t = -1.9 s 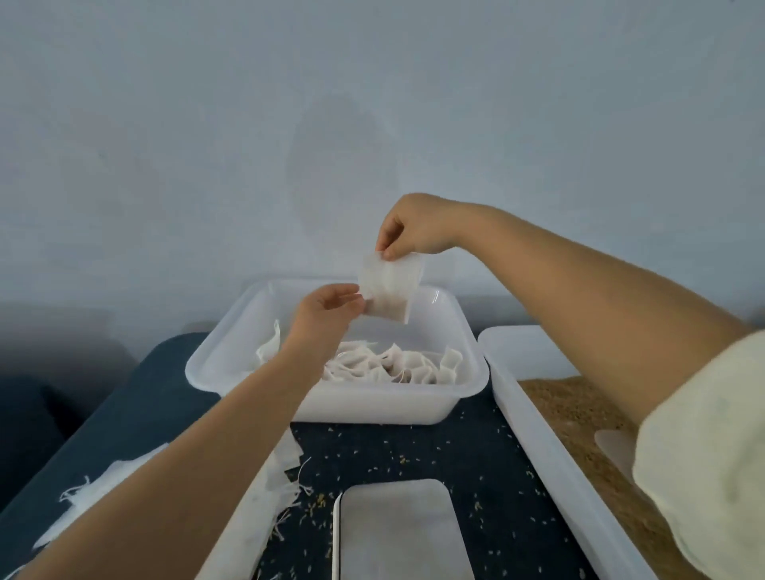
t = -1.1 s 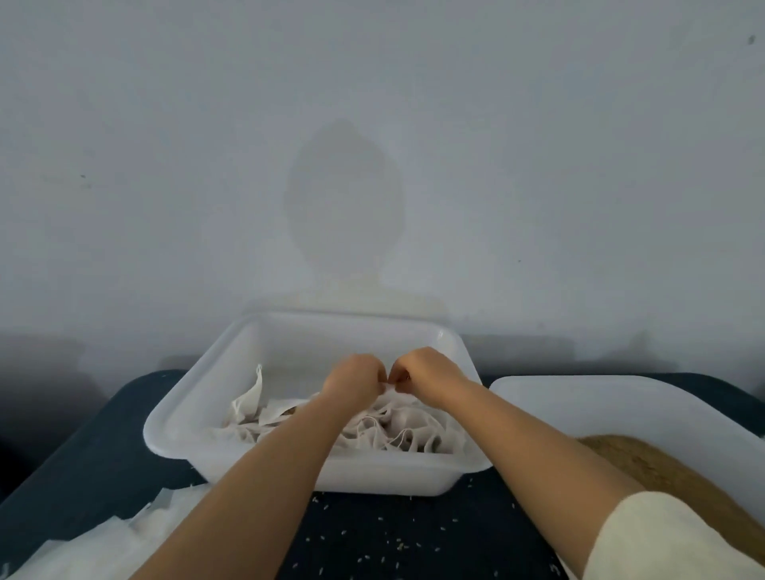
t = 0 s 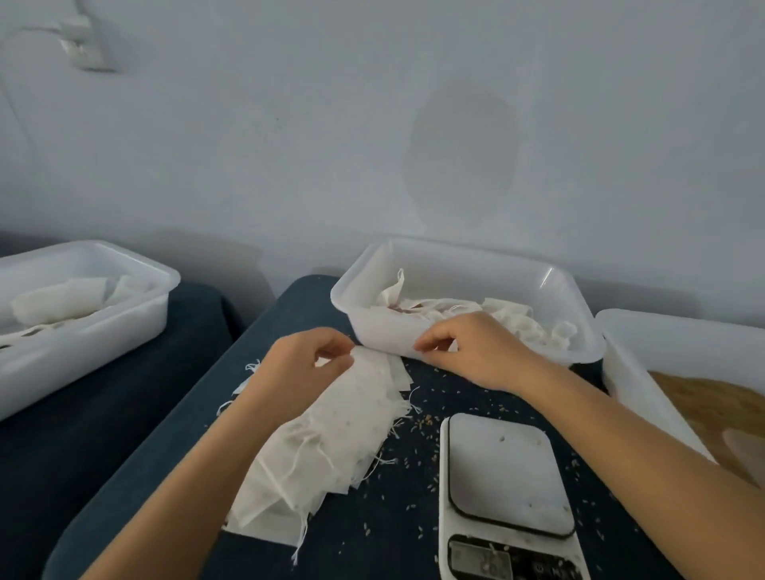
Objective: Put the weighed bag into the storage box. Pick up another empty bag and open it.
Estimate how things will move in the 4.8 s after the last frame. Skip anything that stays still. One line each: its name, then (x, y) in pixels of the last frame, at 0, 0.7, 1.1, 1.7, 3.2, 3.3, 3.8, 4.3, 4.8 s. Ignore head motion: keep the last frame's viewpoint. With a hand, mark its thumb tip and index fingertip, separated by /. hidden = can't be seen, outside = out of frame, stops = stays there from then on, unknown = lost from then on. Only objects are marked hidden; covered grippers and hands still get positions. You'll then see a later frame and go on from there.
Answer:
white drawstring filter bag: hidden hidden hidden (343, 427) (418, 485) (418, 477) (418, 470) (443, 494) (430, 467)
left hand: (351, 357)/(358, 347) (314, 492)/(299, 429) (285, 455)/(289, 433) (288, 474)/(291, 468) (431, 460)/(429, 424) (428, 465)/(429, 425) (455, 495)/(445, 441) (431, 476)/(431, 479) (463, 513)/(445, 426)
right hand: (423, 356)/(411, 345) (311, 476)/(298, 442) (319, 429)/(314, 390) (339, 399)/(339, 395) (412, 436)/(410, 433) (417, 446)/(417, 445) (429, 469)/(421, 454) (446, 477)/(437, 473) (447, 485)/(452, 491)

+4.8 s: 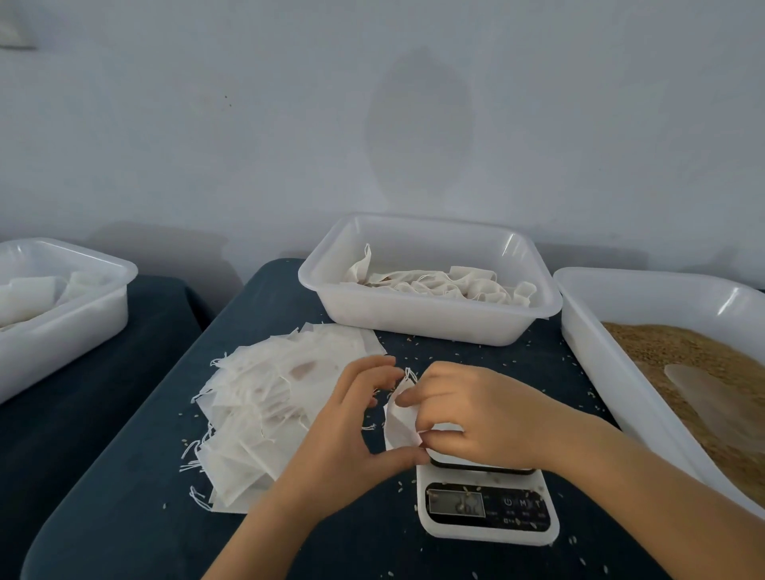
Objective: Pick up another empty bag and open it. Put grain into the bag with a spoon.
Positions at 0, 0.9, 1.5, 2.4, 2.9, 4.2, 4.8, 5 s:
white drawstring filter bag: (403, 421) (443, 417) (531, 407) (576, 407) (582, 409) (571, 408) stops
clear plastic scoop: (723, 411) (723, 411) (764, 432) outside (756, 445) (752, 452) outside outside
left hand: (435, 457)/(414, 381) (460, 423)/(464, 390) (550, 415)/(554, 378) (599, 423)/(588, 368) (604, 424)/(588, 364) (593, 423)/(583, 367) stops
right hand: (420, 436)/(426, 442) (455, 418)/(425, 397) outside outside outside/(761, 438) outside/(751, 453) outside outside

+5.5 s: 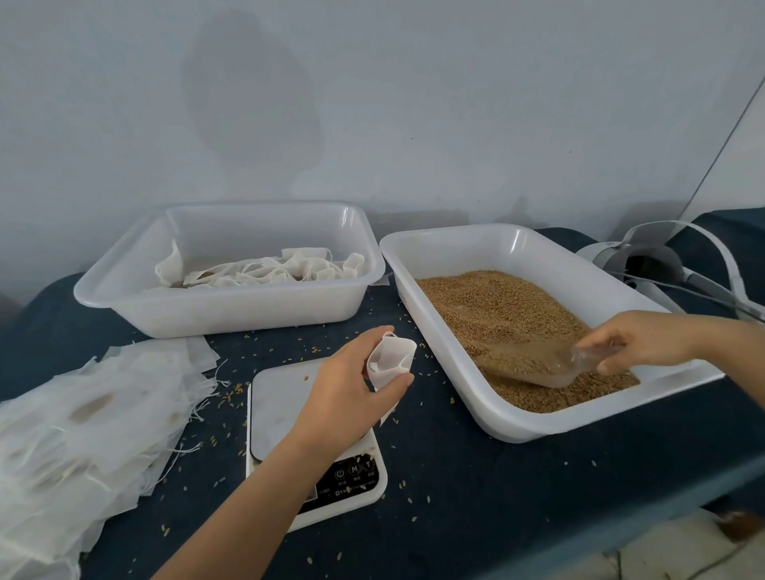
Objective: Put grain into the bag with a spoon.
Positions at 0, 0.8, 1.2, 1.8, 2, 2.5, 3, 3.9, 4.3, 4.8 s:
white drawstring filter bag: (390, 365) (384, 356) (348, 351) (332, 378) (333, 379) (319, 381) stops
clear plastic scoop: (549, 361) (487, 310) (433, 310) (407, 320) (407, 320) (381, 319) (373, 313) (370, 305) stops
left hand: (408, 373)/(393, 323) (403, 359)/(387, 313) (370, 350)/(351, 312) (363, 362)/(348, 339) (364, 363)/(350, 341) (350, 363)/(332, 347) (354, 359)/(332, 334) (356, 352)/(332, 327) stops
right hand: (593, 372)/(564, 357) (536, 323)/(502, 300) (488, 313)/(452, 295) (464, 312)/(429, 298) (460, 312)/(426, 301) (430, 303)/(398, 295) (423, 294)/(392, 286) (425, 279)/(393, 274) stops

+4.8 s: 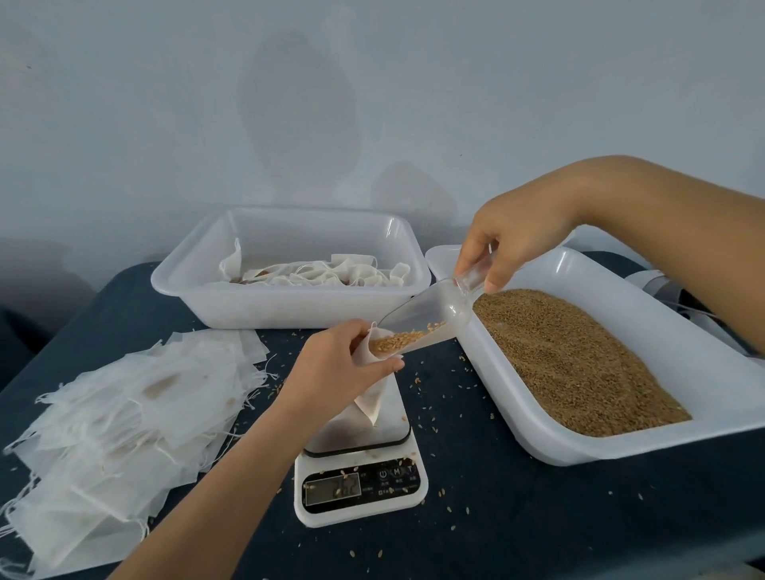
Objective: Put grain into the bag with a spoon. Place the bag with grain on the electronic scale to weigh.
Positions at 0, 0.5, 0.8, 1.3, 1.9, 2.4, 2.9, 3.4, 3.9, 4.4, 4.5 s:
white drawstring filter bag: (371, 381) (360, 386) (358, 380) (359, 328) (351, 315) (328, 311) (335, 296) (353, 303) (346, 306) (349, 370) (351, 378)
clear plastic scoop: (435, 316) (446, 343) (488, 306) (572, 363) stops
left hand: (405, 357)/(385, 334) (381, 350)/(374, 346) (379, 333)/(372, 330) (367, 268)/(365, 280) (359, 246)/(362, 256) (328, 251)/(308, 244) (315, 281)/(304, 304) (344, 297)/(347, 291) (342, 308)/(347, 303) (344, 370)/(336, 379) (347, 377)/(334, 386)
right hand: (483, 293)/(450, 286) (496, 349)/(465, 331) (522, 327)/(495, 302) (589, 385)/(584, 369) (336, 332)/(340, 294) (304, 275)/(332, 301) (350, 251)/(348, 273) (371, 256)/(366, 275) (352, 295)/(350, 292) (349, 370)/(349, 367) (349, 376)/(364, 377)

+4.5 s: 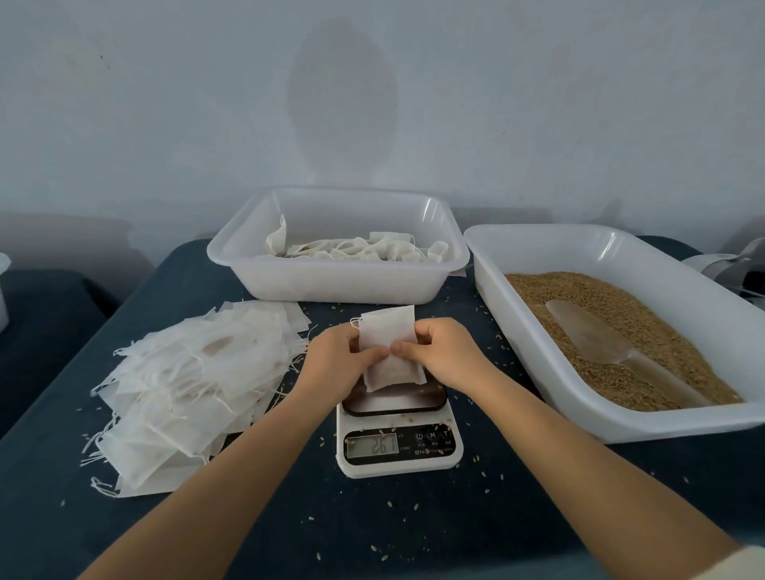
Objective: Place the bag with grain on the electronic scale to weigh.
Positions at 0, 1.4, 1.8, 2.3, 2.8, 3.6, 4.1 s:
white drawstring filter bag: (390, 347) (392, 358) (391, 360) (393, 345) (394, 314) (394, 320) (389, 320)
left hand: (386, 346)/(374, 353) (359, 330)/(347, 318) (372, 326)/(357, 327) (384, 326)/(375, 316) (373, 302)/(376, 300) (373, 308)/(371, 315) (370, 291)/(377, 298)
right hand: (387, 345)/(401, 348) (413, 328)/(419, 322) (402, 325)/(409, 322) (404, 325)/(410, 300) (414, 299)/(412, 301) (414, 312)/(412, 315) (400, 294)/(401, 286)

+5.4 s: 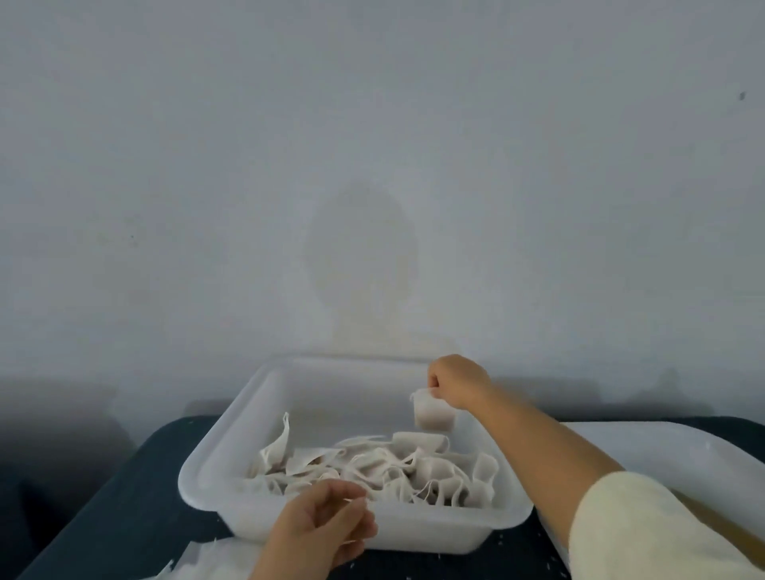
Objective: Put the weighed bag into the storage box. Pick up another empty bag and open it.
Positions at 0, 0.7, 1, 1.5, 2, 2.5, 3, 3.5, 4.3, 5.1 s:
white drawstring filter bag: (433, 410) (455, 447) hidden hidden hidden hidden hidden hidden hidden hidden
left hand: (359, 508)/(363, 505) (372, 533)/(376, 530) (341, 572)/(351, 575) outside outside outside outside outside outside outside
right hand: (437, 389)/(432, 389) (452, 424)/(441, 422) (374, 451)/(369, 450) outside outside outside outside outside outside outside

